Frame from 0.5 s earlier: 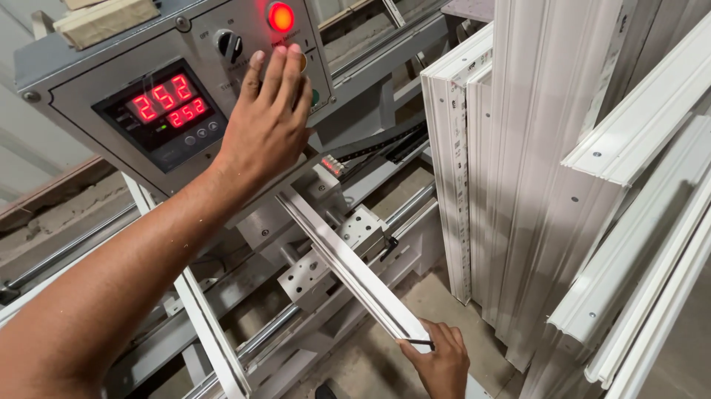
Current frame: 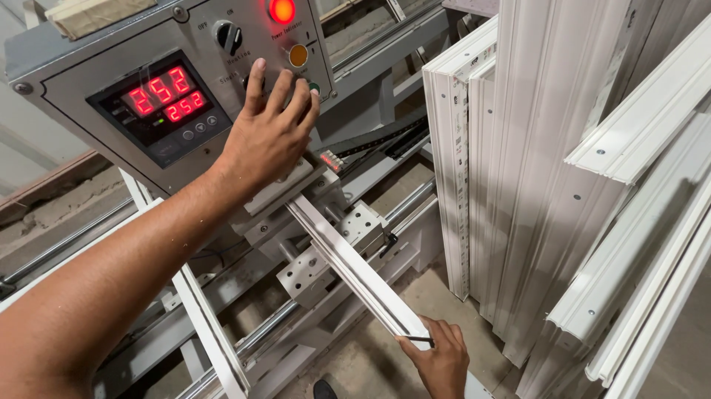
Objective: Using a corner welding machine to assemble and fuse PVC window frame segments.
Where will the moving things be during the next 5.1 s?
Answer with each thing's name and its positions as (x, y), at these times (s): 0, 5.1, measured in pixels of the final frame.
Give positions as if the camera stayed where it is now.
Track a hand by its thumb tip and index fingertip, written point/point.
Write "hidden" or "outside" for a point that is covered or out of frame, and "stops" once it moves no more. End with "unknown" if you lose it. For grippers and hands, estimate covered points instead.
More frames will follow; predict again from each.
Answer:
right hand: (400, 339)/(419, 316) (432, 332)/(464, 316)

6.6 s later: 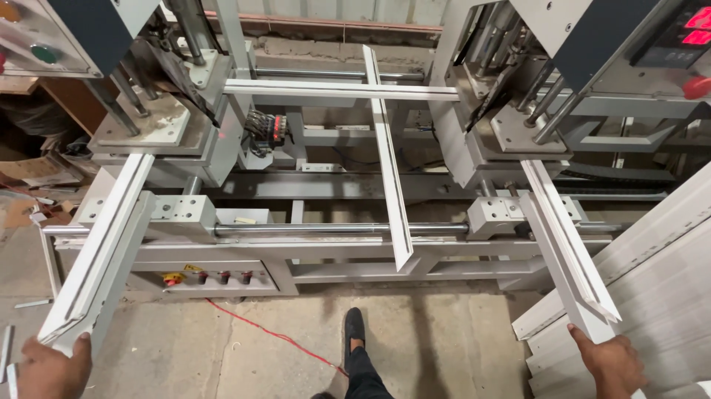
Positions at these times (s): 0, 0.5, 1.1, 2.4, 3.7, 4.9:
left hand: (84, 339)/(30, 353) (101, 350)/(42, 359) (101, 359)/(44, 345) (102, 360)/(50, 345) (109, 361)/(43, 343) (109, 357)/(47, 347)
right hand: (567, 329)/(611, 347) (573, 326)/(632, 344) (578, 341)/(635, 327) (564, 341)/(618, 314) stops

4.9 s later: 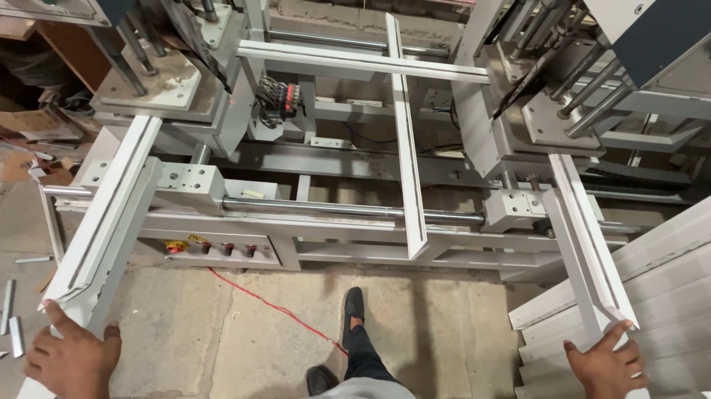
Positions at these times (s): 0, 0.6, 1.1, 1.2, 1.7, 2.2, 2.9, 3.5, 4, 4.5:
left hand: (112, 329)/(48, 318) (115, 330)/(51, 314) (110, 327)/(42, 314) (107, 326)/(42, 307) (106, 319)/(47, 295) (106, 320)/(49, 297) (103, 324)/(44, 308) (108, 330)/(36, 312) (101, 345)/(31, 349) outside
right hand: (565, 340)/(631, 321) (568, 344)/(628, 330) (562, 343)/(628, 327) (563, 343)/(628, 326) (562, 342)/(629, 326) (562, 342)/(628, 324) (560, 343)/(625, 323) (563, 345)/(624, 323) (578, 360)/(642, 332) (595, 382)/(643, 377)

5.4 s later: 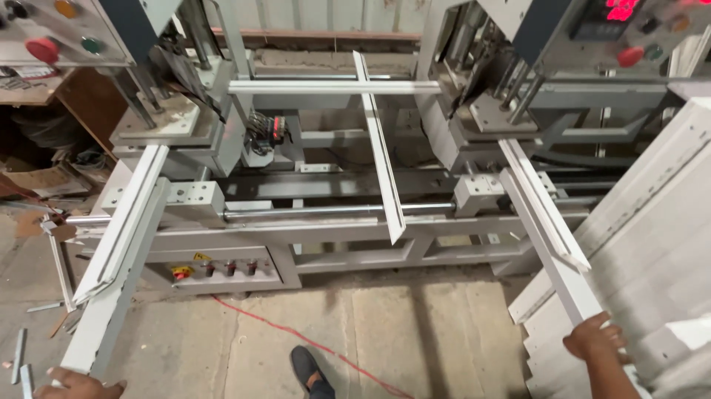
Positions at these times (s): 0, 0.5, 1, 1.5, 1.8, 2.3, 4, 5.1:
right hand: (566, 337)/(611, 311) (549, 345)/(603, 310) stops

